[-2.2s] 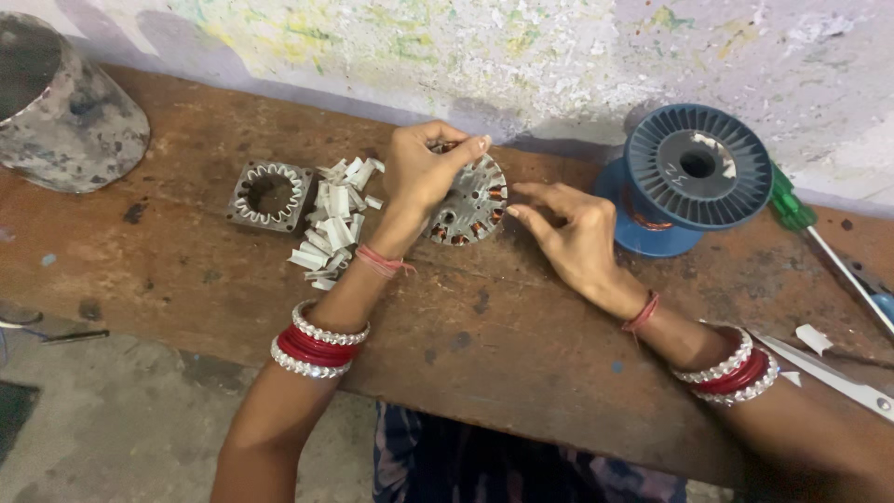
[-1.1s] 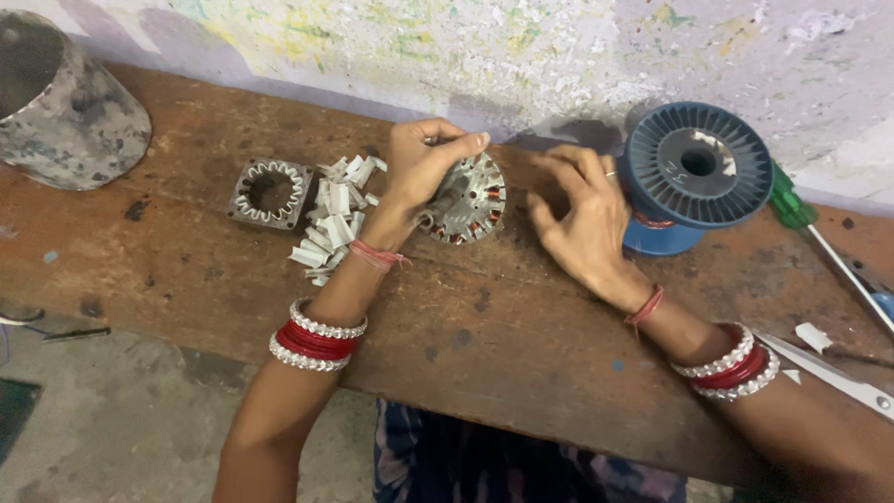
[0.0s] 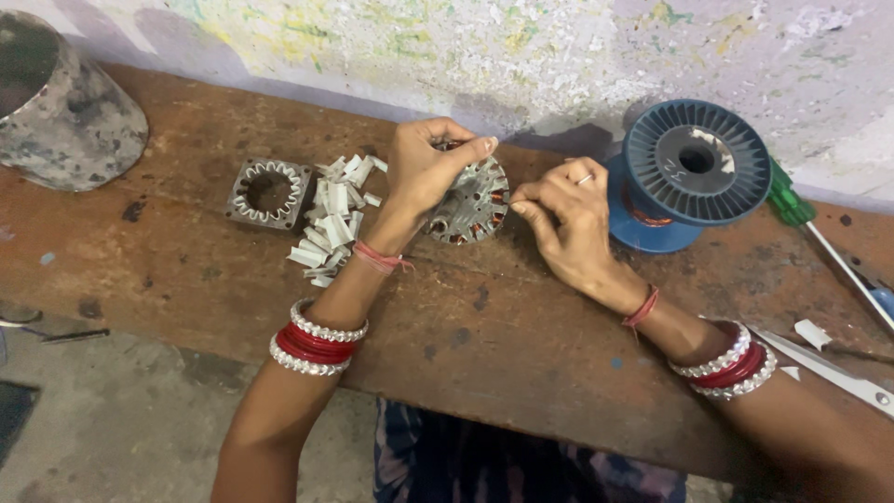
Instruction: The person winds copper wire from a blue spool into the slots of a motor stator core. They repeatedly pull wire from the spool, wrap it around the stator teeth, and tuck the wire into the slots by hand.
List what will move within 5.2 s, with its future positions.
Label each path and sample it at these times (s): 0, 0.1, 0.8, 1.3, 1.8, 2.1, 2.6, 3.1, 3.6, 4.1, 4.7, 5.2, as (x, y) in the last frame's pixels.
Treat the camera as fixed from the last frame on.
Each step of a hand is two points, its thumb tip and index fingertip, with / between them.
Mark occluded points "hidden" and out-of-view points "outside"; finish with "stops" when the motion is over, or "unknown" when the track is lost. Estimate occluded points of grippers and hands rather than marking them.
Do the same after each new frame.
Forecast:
round motor stator with shaft and copper coils: (465, 197) (467, 196) (456, 171) (462, 177) (462, 176) (459, 176) (461, 177) (460, 179) (463, 183) (455, 175) (462, 180) (463, 181)
blue spool of copper wire: (679, 176) (679, 176) (679, 176) (679, 176) (679, 176) (679, 176) (679, 176) (679, 176) (679, 176) (703, 172) stops
left hand: (490, 143)/(480, 143) (490, 142)/(481, 142) (454, 114)/(449, 117) (471, 125)/(466, 122) (472, 124)/(467, 121) (466, 120)/(468, 121) (497, 144)/(478, 141) (492, 145)/(471, 146) (499, 153)/(478, 154) (478, 134)/(466, 140) (496, 145)/(473, 150) (499, 152)/(478, 153)
right hand: (513, 204)/(522, 199) (517, 200)/(526, 196) (565, 164)/(557, 158) (512, 195)/(524, 145) (520, 188)/(520, 176) (520, 193)/(525, 189) (528, 189)/(529, 185) (544, 178)/(545, 176) (559, 162)/(561, 165) (566, 175)/(592, 122) (517, 190)/(522, 186) (536, 179)/(539, 176)

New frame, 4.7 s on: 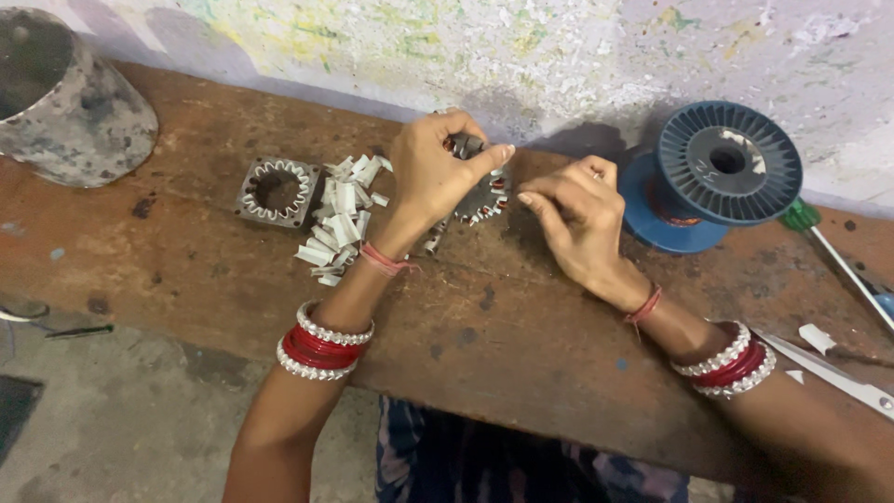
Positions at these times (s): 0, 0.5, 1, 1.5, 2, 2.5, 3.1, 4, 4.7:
right hand: (525, 194)/(530, 190) (544, 183)/(547, 181) (570, 155)/(571, 155) (506, 218)/(505, 165) (516, 198)/(516, 176) (524, 194)/(525, 187) (538, 180)/(541, 175) (561, 162)/(564, 163) (524, 180)/(523, 165)

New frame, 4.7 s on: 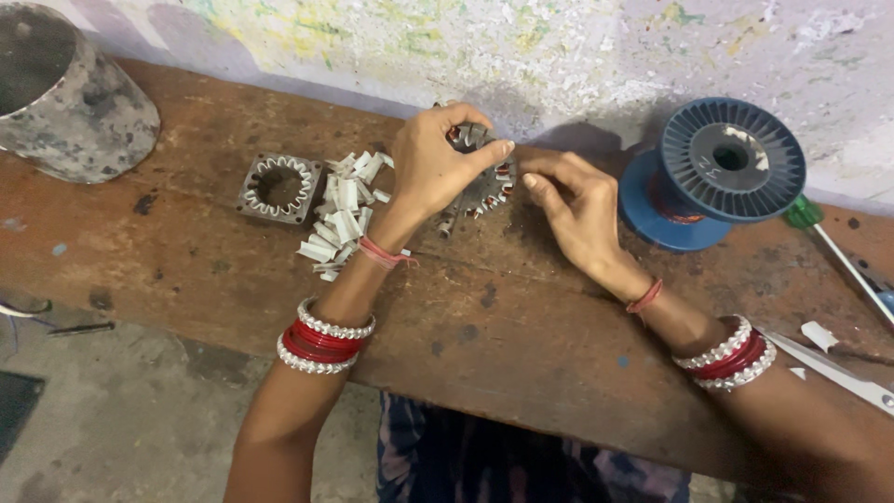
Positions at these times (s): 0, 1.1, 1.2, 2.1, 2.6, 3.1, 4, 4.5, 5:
round motor stator with shaft and copper coils: (476, 175) (477, 179) (477, 179) (478, 179) (477, 179) (478, 179) (481, 181) (483, 182) (459, 159)
left hand: (505, 147)/(489, 136) (507, 156)/(493, 146) (507, 156)/(493, 146) (508, 160)/(493, 149) (510, 159)/(495, 149) (508, 157)/(492, 148) (517, 160)/(497, 146) (515, 165)/(499, 151) (462, 120)/(452, 112)
right hand: (526, 177)/(525, 161) (548, 188)/(540, 135) (531, 195)/(520, 153) (559, 162)/(562, 165) (578, 166)/(581, 136) (529, 185)/(532, 176) (558, 169)/(560, 167) (576, 156)/(574, 158) (552, 190)/(548, 183)

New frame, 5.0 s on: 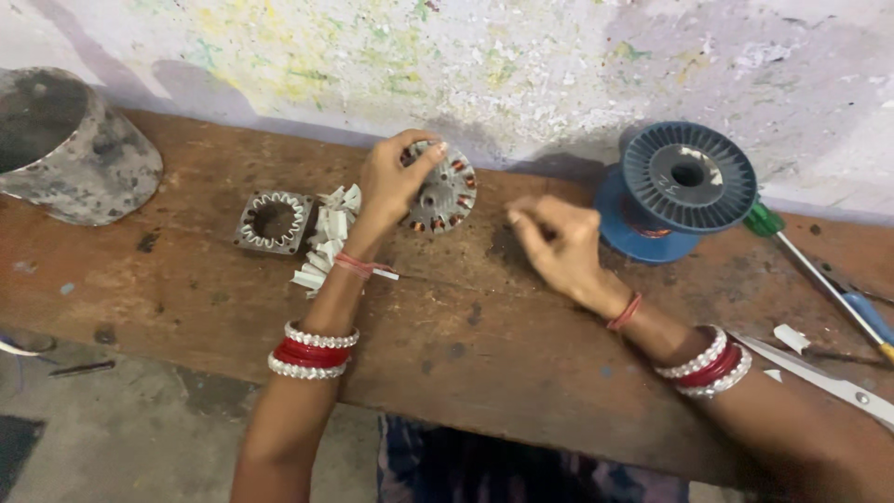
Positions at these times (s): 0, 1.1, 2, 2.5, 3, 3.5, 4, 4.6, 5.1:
blue spool of copper wire: (673, 190) (673, 193) (625, 223) (621, 135) (658, 108) (663, 172) (665, 213) (680, 160) (636, 138)
left hand: (440, 153)/(431, 146) (542, 208)/(550, 179) (559, 151)/(564, 112) (537, 159)/(625, 187) (597, 188)/(593, 231) (588, 176)/(577, 212) (582, 192)/(577, 208) (582, 224)/(585, 235) (578, 185)/(568, 192)
right hand: (519, 211)/(515, 205) (632, 213)/(677, 124) (652, 297)/(599, 153) (665, 138)/(679, 42) (734, 78)/(688, 63) (663, 194)/(681, 84) (730, 203)/(648, 138) (781, 109)/(689, 83) (644, 135)/(702, 59)

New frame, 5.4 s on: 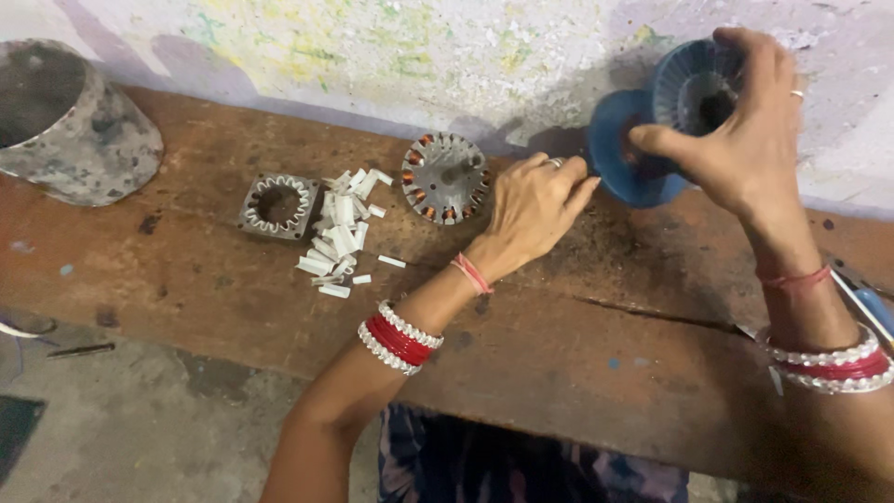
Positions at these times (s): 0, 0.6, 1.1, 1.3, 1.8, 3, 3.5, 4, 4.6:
round motor stator with shaft and copper coils: (444, 179) (444, 179) (444, 179) (444, 179) (444, 179) (456, 207) (456, 213) (446, 206) (447, 207)
blue spool of copper wire: (670, 123) (661, 171) (671, 191) (675, 193) (659, 188) stops
left hand: (594, 180)/(576, 180) (597, 193)/(586, 191) (567, 183)/(578, 167) (567, 184)/(580, 170) (598, 136)/(603, 128) (489, 193)/(494, 175) (489, 204)/(498, 184) (480, 189)/(481, 173) (479, 195)/(486, 175)
right hand: (646, 137)/(727, 44) (624, 158)/(655, 84) (667, 147)/(741, 161) (644, 202)/(654, 109) (610, 202)/(642, 112) (515, 198)/(517, 189) (524, 197)/(525, 191) (527, 211)/(519, 174) (505, 203)/(507, 197)

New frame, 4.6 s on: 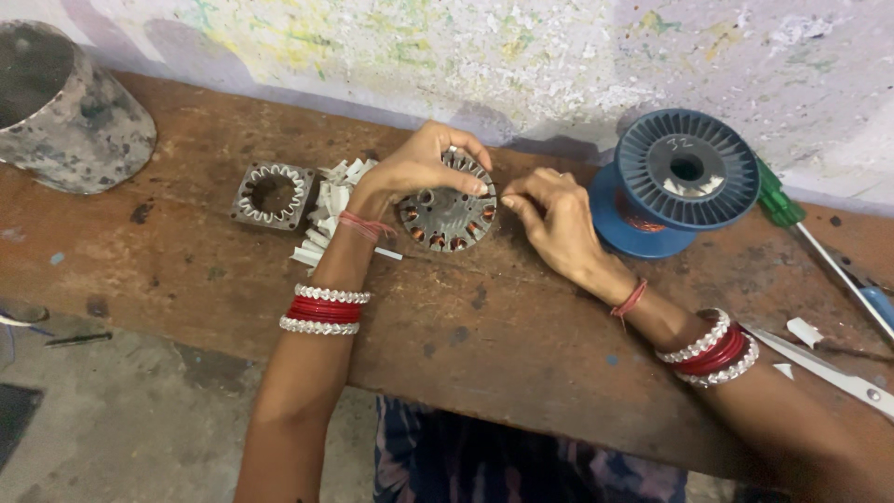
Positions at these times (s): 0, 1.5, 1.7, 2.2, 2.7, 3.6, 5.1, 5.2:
right hand: (507, 200)/(510, 194) (504, 200)/(505, 190) (520, 187)/(522, 183) (536, 168)/(533, 153) (499, 200)/(495, 181) (532, 171)/(533, 174) (527, 180)/(526, 178) (534, 169)/(532, 167)

